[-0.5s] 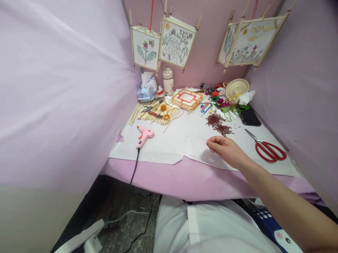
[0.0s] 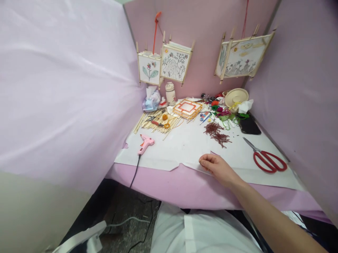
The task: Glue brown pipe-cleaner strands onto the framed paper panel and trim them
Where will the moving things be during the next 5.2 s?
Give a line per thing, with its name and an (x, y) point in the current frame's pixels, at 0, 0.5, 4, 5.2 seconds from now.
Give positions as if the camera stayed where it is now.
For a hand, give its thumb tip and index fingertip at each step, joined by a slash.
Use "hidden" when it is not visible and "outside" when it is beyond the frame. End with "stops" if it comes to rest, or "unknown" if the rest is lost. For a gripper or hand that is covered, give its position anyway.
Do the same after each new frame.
framed paper panel with brown strands: hidden (171, 130) (180, 129) (196, 132)
right hand: (199, 162)/(200, 164) (212, 181)/(212, 183) (235, 214)/(238, 219) (207, 131)/(206, 128)

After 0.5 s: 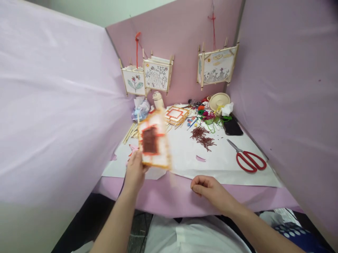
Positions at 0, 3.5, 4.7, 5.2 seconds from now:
framed paper panel with brown strands: (153, 140) (165, 138) (179, 139) (179, 142)
left hand: (145, 149)/(148, 152) (154, 150)/(153, 149) (171, 141)/(171, 138) (171, 145)/(172, 140)
right hand: (192, 188)/(193, 190) (218, 220)/(220, 226) (188, 138)/(189, 135) (187, 143)/(191, 134)

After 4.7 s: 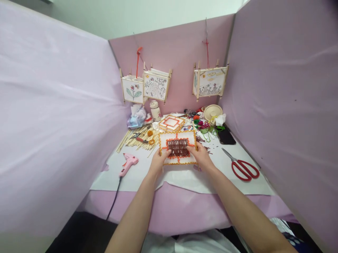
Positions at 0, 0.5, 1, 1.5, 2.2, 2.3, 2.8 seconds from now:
left hand: (170, 149)/(169, 146) (170, 154)/(170, 149) (166, 150)/(166, 147) (166, 150)/(167, 146) (166, 151)/(167, 146) (166, 150)/(167, 146) (163, 150)/(169, 149)
right hand: (187, 146)/(187, 143) (186, 152)/(189, 143) (176, 164)/(171, 159) (181, 154)/(182, 146) (174, 163)/(172, 157) (174, 162)/(173, 160) (202, 141)/(199, 141)

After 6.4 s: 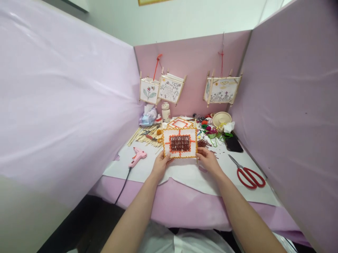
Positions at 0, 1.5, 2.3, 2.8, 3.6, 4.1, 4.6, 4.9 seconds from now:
framed paper panel with brown strands: (180, 143) (180, 155) (171, 146) (171, 146) (177, 149) (178, 151) (180, 153) (180, 154)
left hand: (171, 153)/(170, 150) (168, 158)/(168, 153) (161, 153)/(156, 145) (161, 153)/(156, 145) (165, 153)/(161, 146) unknown
right hand: (195, 154)/(195, 150) (195, 156)/(194, 158) (196, 157)/(195, 156) (208, 159)/(209, 151) (206, 150)/(206, 143) (202, 147)/(201, 145) (195, 155)/(194, 151) (195, 156)/(194, 152)

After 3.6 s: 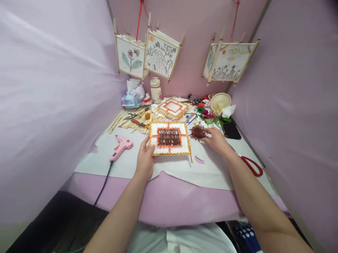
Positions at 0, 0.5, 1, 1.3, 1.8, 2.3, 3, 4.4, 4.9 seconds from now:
framed paper panel with brown strands: (170, 138) (171, 140) (173, 142) (173, 143) (173, 140) (171, 139) (172, 139) (117, 106) (117, 108)
right hand: (203, 138)/(203, 130) (199, 136)/(198, 133) (191, 144)/(189, 139) (190, 146)/(189, 140) (190, 141)/(188, 138) (189, 142)/(187, 138) (188, 143)/(186, 139) (189, 145)/(186, 143) (188, 146)/(185, 144)

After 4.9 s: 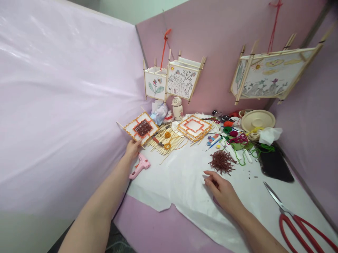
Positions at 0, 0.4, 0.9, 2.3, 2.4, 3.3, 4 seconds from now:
framed paper panel with brown strands: (142, 129) (143, 124) (180, 144) (190, 174) stops
left hand: (143, 139)/(140, 137) (140, 133)/(139, 132) (166, 152)/(167, 151) (184, 190)/(185, 181) (185, 193)/(187, 184) (184, 190)/(187, 184) (173, 179)/(173, 174)
right hand: (206, 180)/(204, 174) (206, 180)/(203, 176) (214, 172)/(210, 168) (203, 188)/(201, 177) (200, 191)/(198, 180) (202, 189)/(200, 183) (210, 181)/(213, 186)

